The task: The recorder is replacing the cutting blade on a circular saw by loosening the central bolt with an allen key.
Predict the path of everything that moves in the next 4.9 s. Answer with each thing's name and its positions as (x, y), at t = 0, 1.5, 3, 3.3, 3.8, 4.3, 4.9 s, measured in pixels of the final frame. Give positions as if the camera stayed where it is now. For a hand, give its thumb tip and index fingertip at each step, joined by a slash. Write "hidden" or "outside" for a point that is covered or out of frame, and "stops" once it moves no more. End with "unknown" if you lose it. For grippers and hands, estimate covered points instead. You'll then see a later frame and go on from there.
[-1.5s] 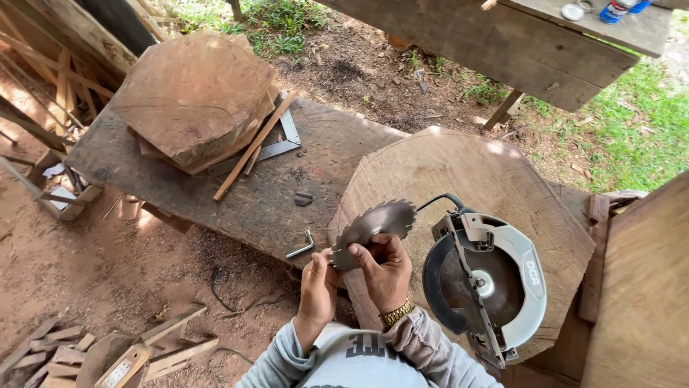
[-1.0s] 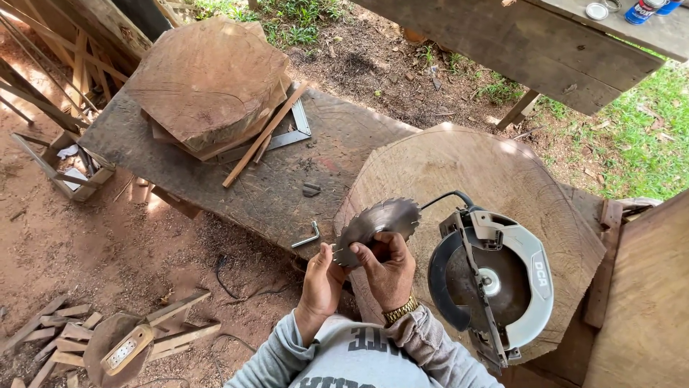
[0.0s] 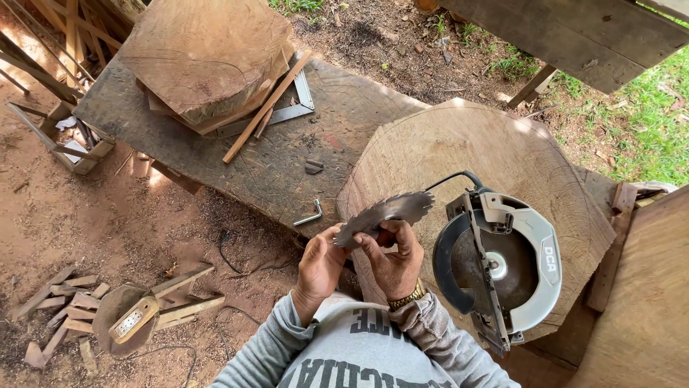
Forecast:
small silver saw blade: (384, 219) (380, 226) (374, 230) stops
left hand: (319, 237)/(354, 229) (321, 236)/(344, 232) (316, 235)/(341, 232) (322, 233)/(339, 232) (316, 230)/(339, 233) (327, 226)/(336, 228) (328, 225)/(334, 225)
right hand: (360, 236)/(381, 227) (357, 241)/(375, 225) (360, 241)/(369, 227) (359, 241)/(368, 229) (359, 243)/(370, 228) (361, 248)/(367, 236) (361, 248)/(367, 236)

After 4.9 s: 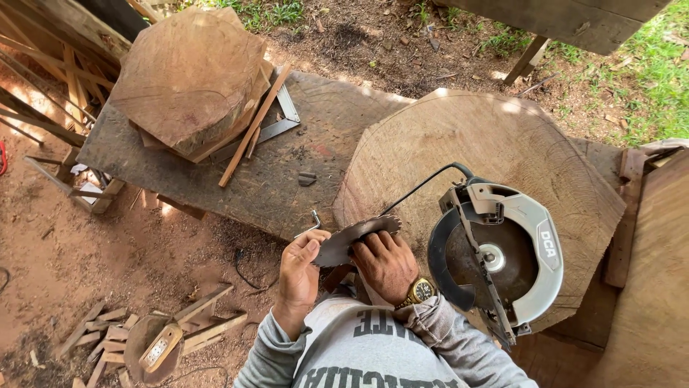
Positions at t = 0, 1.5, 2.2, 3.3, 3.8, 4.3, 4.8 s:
small silver saw blade: (356, 240) (355, 158) (379, 170) stops
grey DCA circular saw: (496, 255) (496, 255) (496, 255) (486, 245) stops
left hand: (315, 243)/(322, 241) (341, 168)/(335, 171) (452, 313)/(460, 273) (473, 315)/(463, 285) (463, 300)/(464, 281) (456, 296)/(462, 279) (447, 283)/(456, 268)
right hand: (353, 259)/(356, 246) (531, 334)/(556, 331) (543, 338)/(580, 328) (528, 322)/(555, 295) (493, 338)/(556, 297) (499, 332)/(557, 302) (501, 332)/(562, 304)

